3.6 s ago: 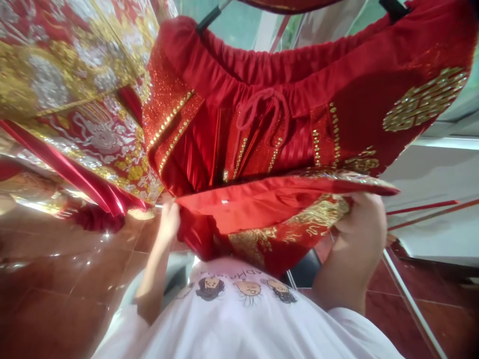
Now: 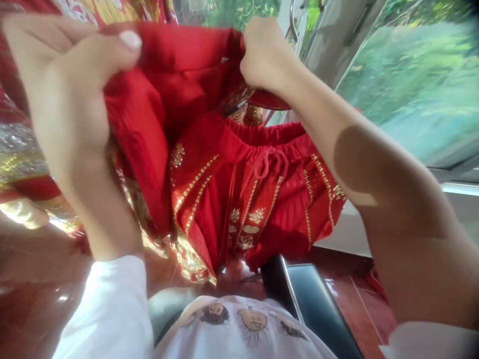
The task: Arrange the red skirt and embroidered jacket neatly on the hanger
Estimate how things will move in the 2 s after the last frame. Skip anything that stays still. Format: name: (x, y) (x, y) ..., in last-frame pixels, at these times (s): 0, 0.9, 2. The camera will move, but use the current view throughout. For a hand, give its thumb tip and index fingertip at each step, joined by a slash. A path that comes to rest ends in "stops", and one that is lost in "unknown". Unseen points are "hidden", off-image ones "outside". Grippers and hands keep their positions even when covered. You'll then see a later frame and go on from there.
red jacket with gold embroidery: (161, 100) (206, 176) (212, 179)
red drawstring skirt: (253, 199) (253, 199) (269, 199)
left hand: (133, 59)/(137, 94) (236, 102)/(233, 104) (268, 77)/(261, 65)
right hand: (251, 69)/(246, 59) (232, 83)/(233, 81) (276, 115)/(273, 124)

